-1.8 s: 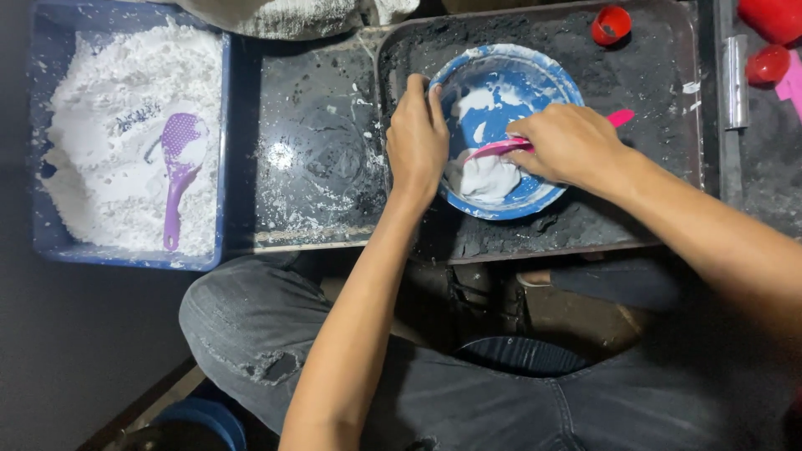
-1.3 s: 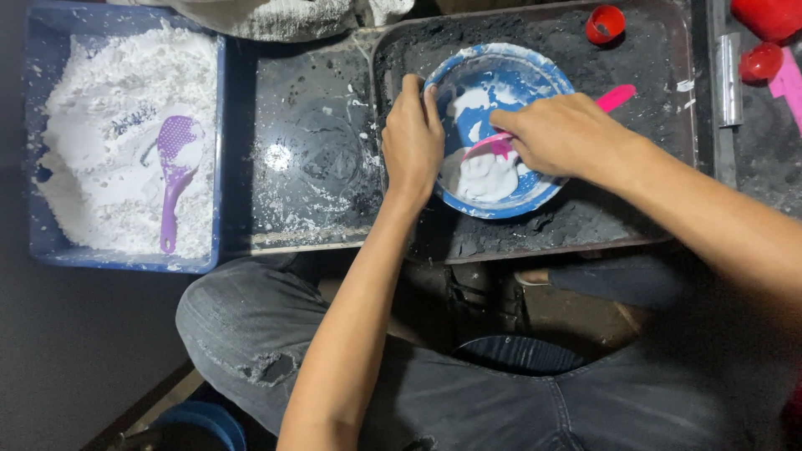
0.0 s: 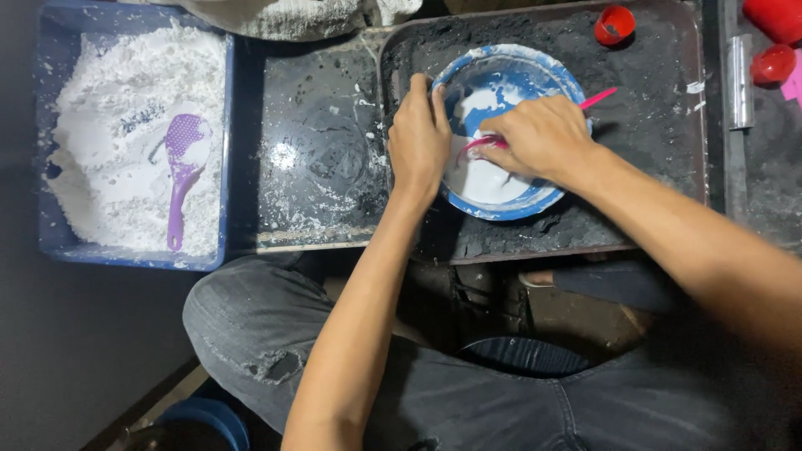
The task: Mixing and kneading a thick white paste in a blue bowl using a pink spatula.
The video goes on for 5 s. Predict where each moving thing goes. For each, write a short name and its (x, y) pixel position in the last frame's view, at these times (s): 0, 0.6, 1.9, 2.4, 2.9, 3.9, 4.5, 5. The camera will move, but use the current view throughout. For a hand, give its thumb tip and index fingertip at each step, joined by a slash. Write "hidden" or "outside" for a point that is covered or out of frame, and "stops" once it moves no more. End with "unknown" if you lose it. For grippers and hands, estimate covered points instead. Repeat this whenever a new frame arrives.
blue plastic bowl: (508, 132) (507, 132) (507, 114) (499, 116) stops
pink plastic spatula: (539, 123) (543, 135) (578, 134) (590, 120) (588, 120) (596, 105) (583, 106) (579, 106)
left hand: (436, 90)/(430, 96) (437, 89)/(430, 95) (429, 83)/(431, 87) (506, 152)/(497, 127) (513, 167)/(493, 135) (486, 136)/(483, 130) (507, 160)/(491, 134) (507, 160)/(489, 132)
right hand: (473, 156)/(481, 130) (505, 166)/(495, 137) (552, 127)/(534, 132) (571, 116)/(574, 87) (569, 110)/(571, 84) (573, 103)/(568, 68) (564, 106)/(555, 83) (560, 107)/(553, 79)

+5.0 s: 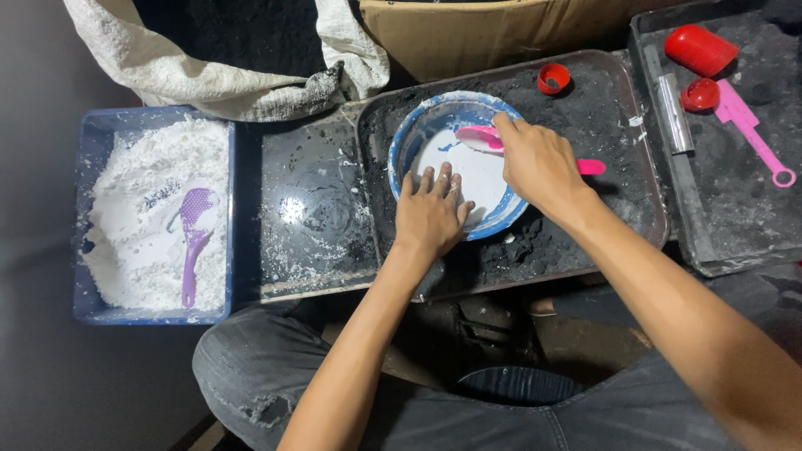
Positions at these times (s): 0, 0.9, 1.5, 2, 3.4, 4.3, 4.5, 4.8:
blue plastic bowl: (460, 165) (460, 166) (460, 167) (460, 166) (460, 166) (477, 168) (468, 174) (467, 173)
pink plastic spatula: (529, 150) (529, 151) (528, 152) (528, 150) (501, 142) (511, 190) (531, 158) (532, 158)
left hand: (472, 202)/(457, 179) (472, 202)/(456, 180) (469, 203)/(456, 181) (471, 205)/(457, 182) (400, 168)/(395, 126) (427, 142)/(424, 133) (444, 148)/(431, 179) (451, 147)/(428, 184)
right hand: (513, 153)/(503, 130) (513, 151)/(503, 130) (513, 151)/(503, 132) (512, 150)/(502, 130) (479, 152)/(475, 139) (502, 189)/(478, 176) (516, 161)/(500, 146) (513, 153)/(500, 142)

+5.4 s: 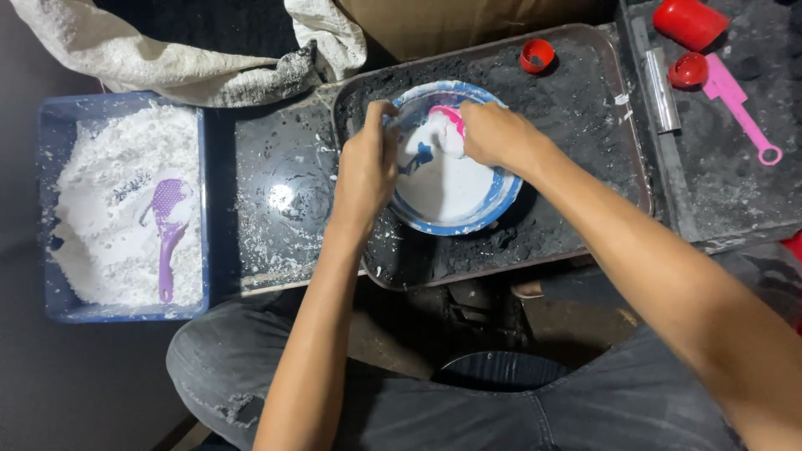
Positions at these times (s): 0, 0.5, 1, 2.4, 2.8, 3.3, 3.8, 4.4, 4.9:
blue plastic bowl: (451, 158) (446, 159) (445, 160) (445, 161) (446, 160) (459, 150) (434, 150) stops
pink plastic spatula: (476, 129) (464, 137) (465, 142) (440, 162) (440, 164) (460, 159) (510, 127) (485, 119) (460, 118)
left hand: (397, 137)/(400, 116) (401, 141)/(406, 134) (409, 149)/(406, 147) (414, 158)/(424, 143) (417, 157)/(420, 145) (390, 145)/(365, 117) (374, 135)/(368, 137) (372, 136)/(371, 144) (368, 136)/(367, 145)
right hand: (471, 141)/(467, 129) (458, 146)/(457, 131) (445, 147)/(439, 133) (438, 174)/(431, 156) (437, 175)/(429, 155) (452, 166)/(438, 149) (486, 122)/(485, 113) (465, 120)/(466, 126) (433, 129)/(432, 129)

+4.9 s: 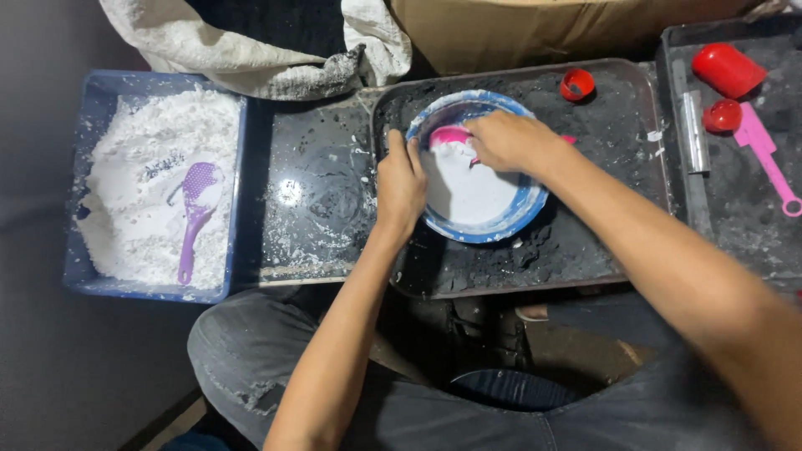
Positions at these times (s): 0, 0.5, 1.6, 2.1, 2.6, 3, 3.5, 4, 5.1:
blue plastic bowl: (476, 165) (480, 161) (466, 174) (466, 170) (458, 165) (450, 162) (450, 162) (459, 173) (455, 177)
pink plastic spatula: (501, 137) (517, 199) (528, 187) (504, 210) (528, 143) (482, 117) (477, 121) (483, 172) (524, 156)
left hand: (413, 143)/(409, 152) (420, 129)/(407, 130) (418, 147)/(416, 135) (413, 143)/(409, 127) (410, 124)/(405, 119) (401, 121)/(404, 124) (402, 121)/(406, 123) (404, 130)/(405, 126) (421, 123)/(415, 128)
right hand: (474, 144)/(471, 144) (506, 198)/(490, 178) (501, 196)/(497, 194) (487, 216)/(474, 209) (505, 143)/(508, 133) (484, 128)/(484, 128) (452, 136)/(448, 135) (461, 189)/(445, 187) (493, 166)/(501, 167)

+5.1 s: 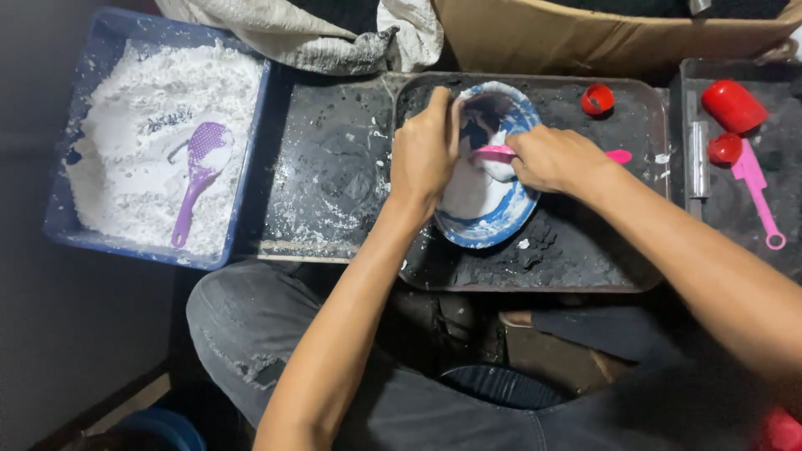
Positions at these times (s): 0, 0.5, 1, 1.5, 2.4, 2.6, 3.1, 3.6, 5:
blue plastic bowl: (489, 164) (490, 166) (490, 167) (484, 167) (503, 167) (499, 167) (491, 173) (491, 170) (505, 179)
pink plastic spatula: (549, 155) (540, 175) (535, 205) (518, 139) (567, 160) (546, 152) (504, 168) (548, 132) (569, 138)
left hand: (464, 104)/(455, 110) (456, 103)/(450, 110) (461, 99)/(452, 103) (450, 103)/(444, 109) (470, 107)/(461, 114) (462, 107)/(456, 116) (465, 107)/(459, 112) (447, 102)/(447, 112) (471, 119)/(465, 122)
right hand: (517, 162)/(523, 164) (506, 186)/(513, 193) (526, 210)/(507, 186) (507, 146)/(510, 144) (542, 172)/(543, 150) (530, 154)/(533, 146) (484, 183)/(475, 182) (531, 141)/(513, 123) (540, 140)/(532, 135)

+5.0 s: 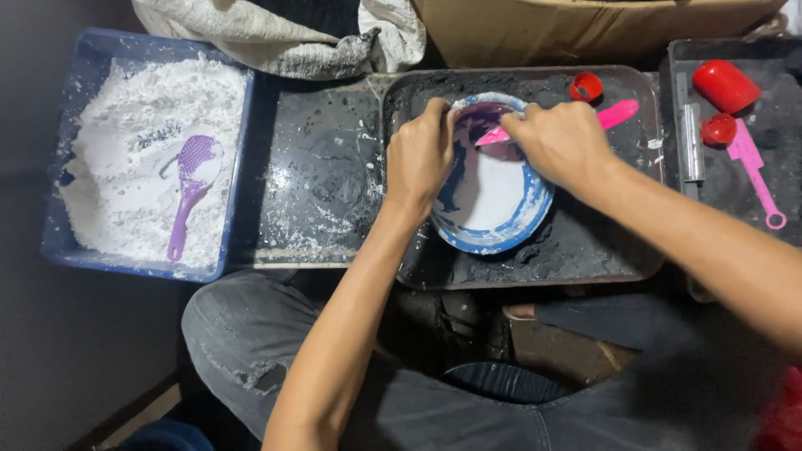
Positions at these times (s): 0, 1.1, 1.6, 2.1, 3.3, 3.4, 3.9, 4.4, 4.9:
blue plastic bowl: (493, 172) (490, 173) (488, 173) (500, 164) (505, 173) (507, 172) (506, 173) (497, 163) (490, 152)
pink plastic spatula: (556, 125) (543, 208) (515, 247) (558, 167) (563, 186) (563, 188) (535, 201) (540, 192) (666, 61)
left hand: (454, 113)/(448, 116) (446, 108)/(440, 116) (440, 108)/(433, 117) (453, 108)/(451, 106) (456, 115)/(453, 118) (455, 114)/(454, 119) (453, 113)/(452, 117) (443, 108)/(439, 109) (423, 114)/(420, 113)
right hand: (527, 129)/(519, 125) (532, 214)/(510, 205) (504, 239)/(492, 219) (544, 184)/(538, 150) (537, 192)/(539, 209) (527, 204)/(534, 210) (516, 206)/(523, 217) (526, 196)/(521, 199) (651, 83)/(659, 92)

